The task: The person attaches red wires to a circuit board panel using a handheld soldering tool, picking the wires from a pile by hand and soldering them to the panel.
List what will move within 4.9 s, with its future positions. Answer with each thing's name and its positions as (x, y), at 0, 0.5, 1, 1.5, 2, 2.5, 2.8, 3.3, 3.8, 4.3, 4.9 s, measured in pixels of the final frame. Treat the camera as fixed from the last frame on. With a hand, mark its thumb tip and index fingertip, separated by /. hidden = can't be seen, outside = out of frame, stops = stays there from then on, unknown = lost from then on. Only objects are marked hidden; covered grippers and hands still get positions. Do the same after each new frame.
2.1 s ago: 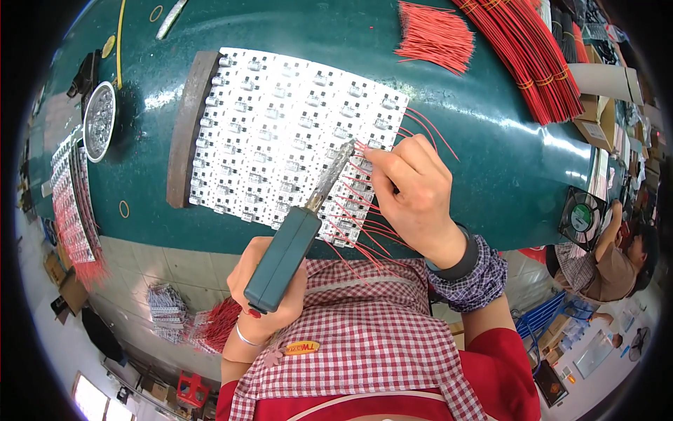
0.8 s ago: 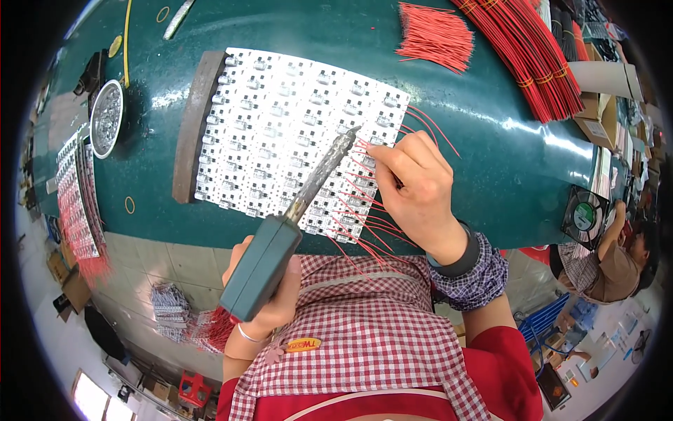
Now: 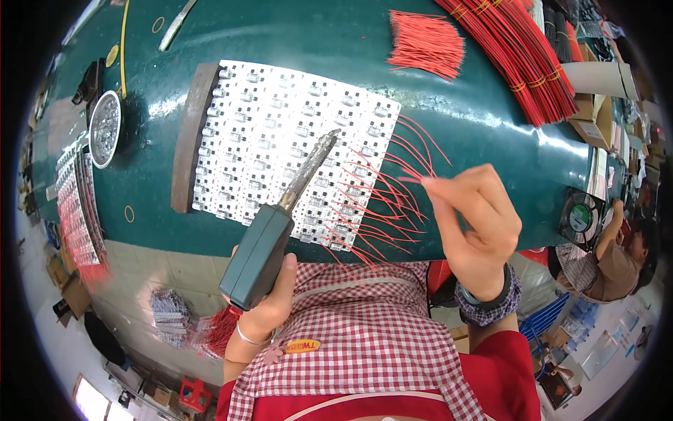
dark green soldering gun: (267, 232) (282, 229) (291, 231) (289, 230) (261, 245) (268, 224) (283, 217) (288, 212) (291, 210) (271, 218) (272, 220)
small bunch of short red wires: (413, 175) (363, 143) (361, 144) (362, 144) (363, 144) (369, 138) (367, 137) (367, 136) (367, 134) (366, 134) (377, 148)
left hand: (289, 259)/(275, 244) (295, 256)/(285, 240) (295, 258)/(291, 248) (295, 258)/(292, 248) (274, 268)/(267, 250) (282, 254)/(274, 236) (289, 248)/(284, 232) (292, 243)/(288, 231) (292, 241)/(289, 230) (285, 246)/(274, 232) (285, 251)/(273, 233)
right hand: (430, 191)/(426, 181) (386, 150)/(378, 143) (385, 151)/(377, 143) unknown

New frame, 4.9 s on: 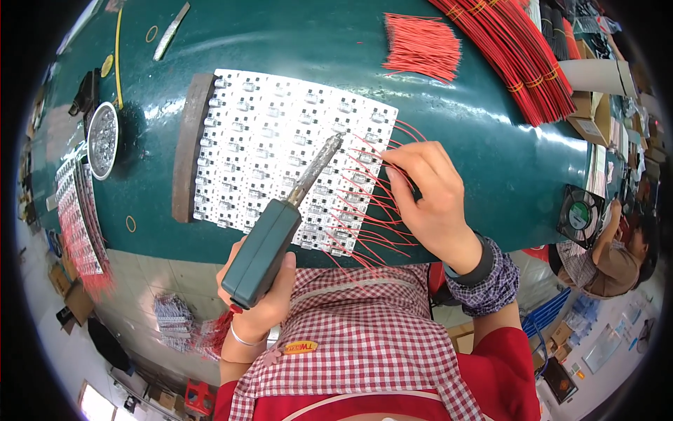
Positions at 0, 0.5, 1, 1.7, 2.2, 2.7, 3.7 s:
dark green soldering gun: (272, 227) (281, 233) (285, 235) (243, 223) (224, 203) (222, 201) (287, 213)
small bunch of short red wires: (374, 154) (359, 150) (357, 149) (360, 149) hidden hidden hidden
short red wire: hidden hidden hidden hidden (406, 71) (407, 74) (361, 130)
left hand: (286, 258)/(274, 240) (291, 262)/(283, 245) (291, 262)/(287, 250) (274, 274)/(257, 233) (251, 265)/(248, 216) (256, 257)/(241, 206) (298, 249)/(290, 232)
right hand: (393, 168)/(389, 158) (379, 162)/(371, 153) (380, 159)/(371, 149) (378, 163)/(373, 152) (412, 73)/(414, 66) (420, 80)/(418, 73) (388, 147)/(372, 130)

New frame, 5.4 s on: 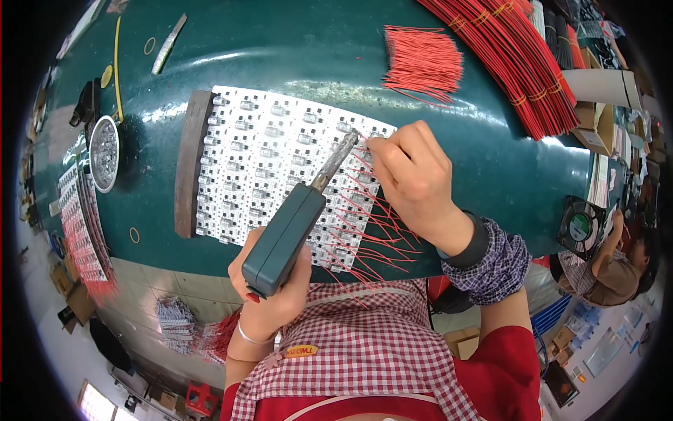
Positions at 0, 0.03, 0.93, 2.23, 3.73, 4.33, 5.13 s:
dark green soldering gun: (297, 213) (297, 213) (263, 226) (291, 205) (264, 213) (257, 216) (267, 205)
short red wire: (364, 137) (364, 137) (383, 154) hidden hidden hidden hidden
short red wire: (423, 101) (423, 101) (423, 101) (369, 130) (400, 135) hidden hidden
small bunch of short red wires: hidden hidden hidden hidden (410, 76) (369, 84) (334, 121)
left hand: (303, 251)/(296, 237) (303, 251)/(296, 237) (287, 267)/(266, 241) (301, 243)/(297, 235) (286, 252)/(265, 229) (284, 254)/(265, 238) (286, 244)/(277, 234)
right hand: (381, 151)/(375, 144) (380, 151)/(375, 144) (403, 122)/(407, 120) (387, 135)/(382, 130) (425, 84)/(415, 72) (385, 108)/(387, 102) (367, 131)/(346, 119)

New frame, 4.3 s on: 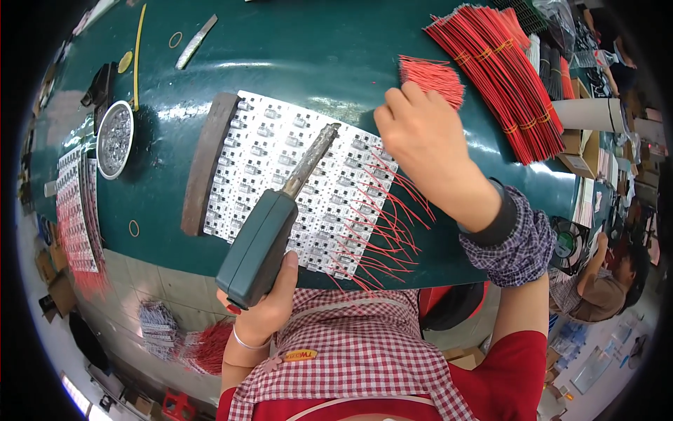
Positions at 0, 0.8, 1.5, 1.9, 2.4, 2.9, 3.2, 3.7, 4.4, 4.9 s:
dark green soldering gun: (269, 219) (280, 209) (287, 207) (292, 206) (266, 220) (281, 214) (285, 211) (287, 210) (276, 214) (288, 208)
small bunch of short red wires: (382, 107) (348, 138) (350, 138) (351, 138) (350, 139) stops
left hand: (292, 258)/(276, 241) (295, 248)/(287, 238) (296, 246)/(290, 235) (295, 244)/(291, 235) (286, 256)/(270, 236) (292, 252)/(280, 237) (292, 250)/(286, 238) (293, 247)/(287, 237) (285, 249)/(279, 239) (293, 246)/(288, 236)
right hand: (394, 130)/(397, 124) (376, 149)/(360, 137) (376, 153)/(357, 138) (374, 152)/(356, 137) (374, 151)/(356, 138) (363, 158)/(354, 147) (362, 158)/(350, 148) (363, 160)/(351, 148) (361, 159)/(352, 149) (364, 158)/(356, 151)

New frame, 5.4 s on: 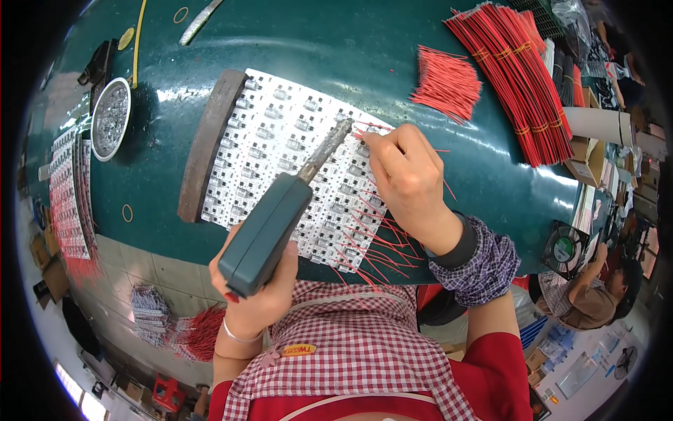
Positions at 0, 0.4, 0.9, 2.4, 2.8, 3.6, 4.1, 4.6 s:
dark green soldering gun: (280, 205) (209, 237) (251, 216) (271, 218) (273, 219) (286, 220) (275, 223) (285, 218)
small bunch of short red wires: (362, 132) (362, 132) (376, 158) (354, 142) (352, 151) stops
left hand: (287, 248)/(280, 235) (245, 270)/(214, 239) (269, 257)/(250, 231) (285, 251)/(279, 239) (285, 254)/(277, 240) (289, 254)/(282, 247) (283, 256)/(277, 244) (290, 254)/(284, 244)
right hand: (373, 147)/(371, 141) (379, 153)/(374, 141) (401, 176)/(392, 164) (376, 158)/(363, 145) (370, 165)/(359, 155) stops

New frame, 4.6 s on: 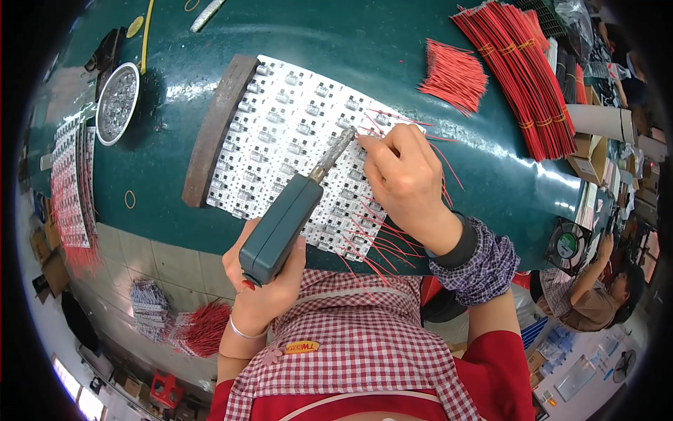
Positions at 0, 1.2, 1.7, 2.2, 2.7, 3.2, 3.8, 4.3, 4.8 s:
dark green soldering gun: (293, 203) (281, 213) (270, 215) (280, 222) (287, 219) (277, 222) (278, 224) (282, 224) (286, 224)
small bunch of short red wires: (361, 136) (360, 142) (418, 148) (356, 147) (355, 147) (356, 146) (359, 153) (354, 155) (353, 155)
left hand: (297, 241)/(291, 229) (292, 248)/(284, 235) (287, 252)/(278, 239) (291, 255)/(284, 242) (293, 253)/(286, 243) (289, 255)/(281, 243) (288, 258)/(280, 243) (291, 258)/(281, 243) (292, 257)/(286, 250)
right hand: (376, 154)/(364, 139) (376, 154)/(370, 147) (436, 167)/(430, 154) (379, 157)/(367, 148) (376, 159)/(370, 150) (378, 157)/(366, 146) (375, 172)/(366, 159) (370, 171)/(362, 160) (369, 172)/(360, 160)

